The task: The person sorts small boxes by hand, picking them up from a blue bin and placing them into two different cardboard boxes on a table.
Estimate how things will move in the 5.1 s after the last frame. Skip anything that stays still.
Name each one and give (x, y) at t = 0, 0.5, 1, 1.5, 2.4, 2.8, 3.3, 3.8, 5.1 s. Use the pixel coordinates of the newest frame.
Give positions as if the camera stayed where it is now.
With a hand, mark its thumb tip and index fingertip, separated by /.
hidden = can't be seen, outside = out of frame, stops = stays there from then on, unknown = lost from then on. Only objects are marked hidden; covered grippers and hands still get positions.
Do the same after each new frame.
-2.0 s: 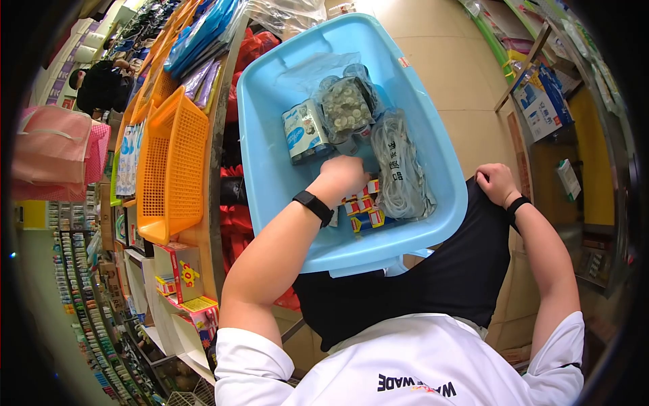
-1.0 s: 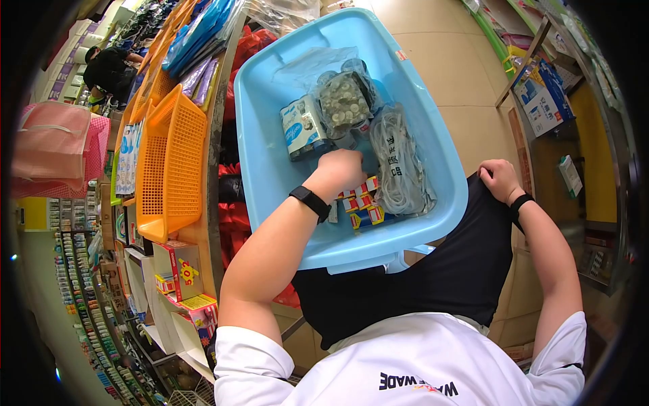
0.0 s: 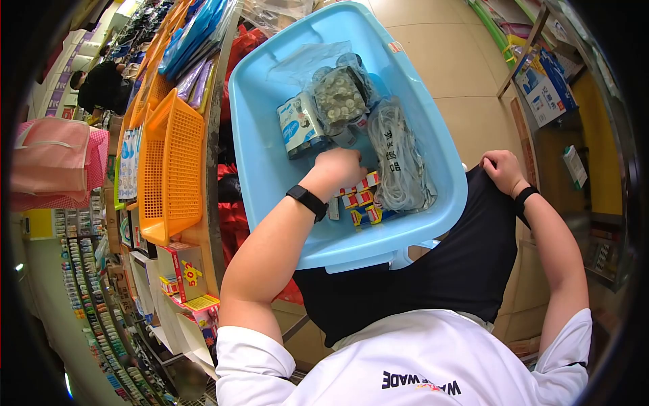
small red, yellow and grey glue box: hidden hidden hidden (137, 242) (162, 277) (167, 276) (165, 284) (163, 282) hidden
left hand: (361, 173)/(355, 161) (361, 173)/(355, 161) (355, 160)/(345, 148) (135, 256)/(140, 239) (162, 273)/(156, 265) (165, 278)/(161, 266) (174, 297)/(172, 284) (167, 285)/(163, 275) (164, 271)/(159, 261)

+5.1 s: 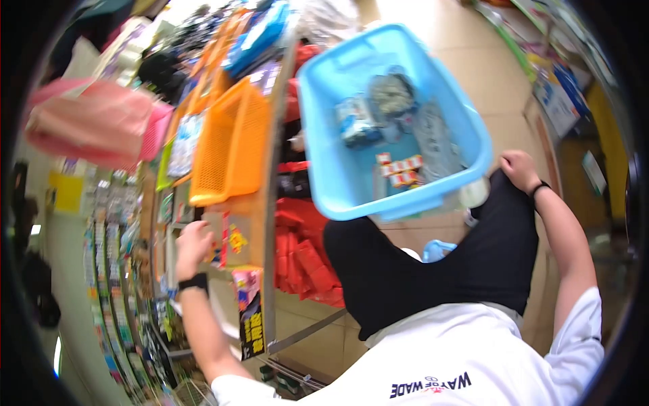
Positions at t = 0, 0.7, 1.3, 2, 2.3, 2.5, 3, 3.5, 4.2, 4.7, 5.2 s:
small red, yellow and grey glue box: (407, 164) (407, 164) (407, 164) (417, 156) (386, 137) (266, 148) (185, 212) (202, 224) (214, 227) (221, 233) hidden
left hand: (209, 234)/(206, 225) (395, 144)/(389, 130) (415, 171)/(415, 157) (411, 160)/(406, 155) (364, 147)/(361, 142) (251, 175)/(249, 164) (180, 228)/(177, 221) (190, 228)/(191, 220) (199, 231)/(203, 223) (212, 227)/(212, 230) (202, 208)/(201, 205)

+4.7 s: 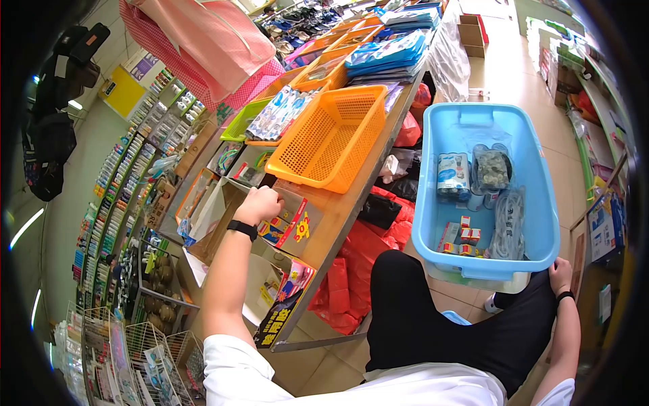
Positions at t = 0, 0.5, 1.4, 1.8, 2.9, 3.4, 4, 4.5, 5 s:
left hand: (280, 204)/(276, 206) (287, 181)/(285, 178) (474, 238)/(485, 222) (470, 241)/(476, 231) (490, 236)/(481, 226) (479, 236)/(484, 223) (472, 234)/(489, 224) (475, 239)/(488, 226) (488, 239)/(487, 226)

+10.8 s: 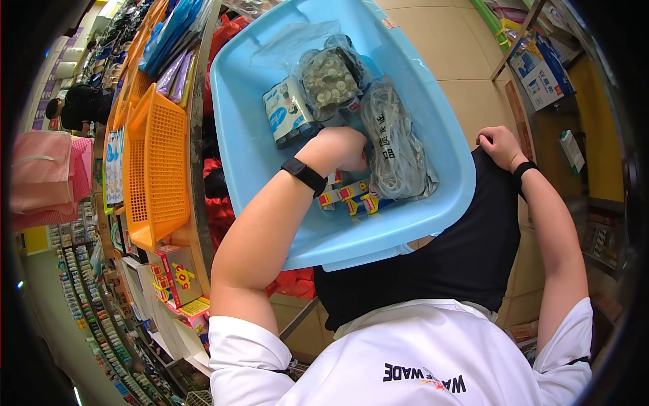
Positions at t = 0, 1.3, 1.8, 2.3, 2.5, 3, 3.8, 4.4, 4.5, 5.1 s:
pair of small red, yellow and grey glue boxes: hidden hidden (349, 169) (312, 153) (265, 223) (274, 383) (138, 358) (143, 287) (150, 284) (155, 284)
left hand: (360, 167)/(354, 156) (363, 164)/(356, 153) (361, 160)/(348, 153) (284, 147)/(287, 142) (227, 218)/(240, 197) (245, 382)/(244, 333) (138, 362)/(122, 336) (157, 289)/(146, 267) (161, 287)/(150, 262) (169, 288)/(161, 266)
right hand: (483, 137)/(481, 142) (484, 135)/(482, 140) (483, 136)/(480, 139) (482, 138)/(480, 141) (479, 140)/(477, 143) (470, 141)/(470, 143) (474, 136)/(475, 138) (479, 141)/(482, 143) (480, 141)/(482, 144) (474, 140)/(477, 141)

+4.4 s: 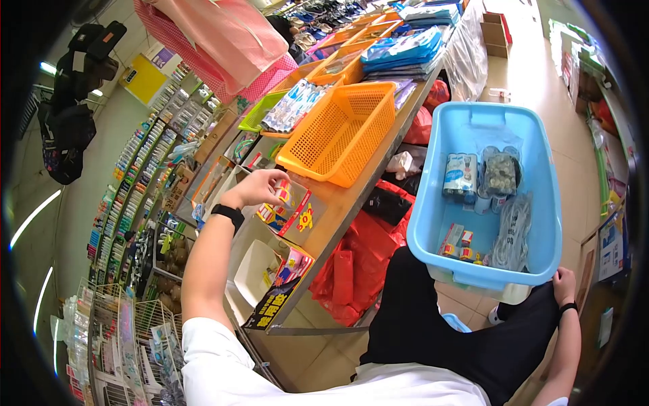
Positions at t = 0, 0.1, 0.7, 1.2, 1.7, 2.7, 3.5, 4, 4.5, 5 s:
pair of small red, yellow and grey glue boxes: (283, 193) (286, 197) (287, 202) (285, 205) (284, 211) (283, 203) (284, 200) (284, 200) (284, 200) hidden
left hand: (281, 206)/(287, 184) (282, 209)/(291, 186) (285, 216)/(295, 197) (283, 221)/(291, 196) (291, 201)/(290, 197) (290, 217)/(289, 207) (285, 177)/(280, 170) (284, 180)/(280, 171) (291, 194)/(286, 185) (288, 204)/(289, 195)

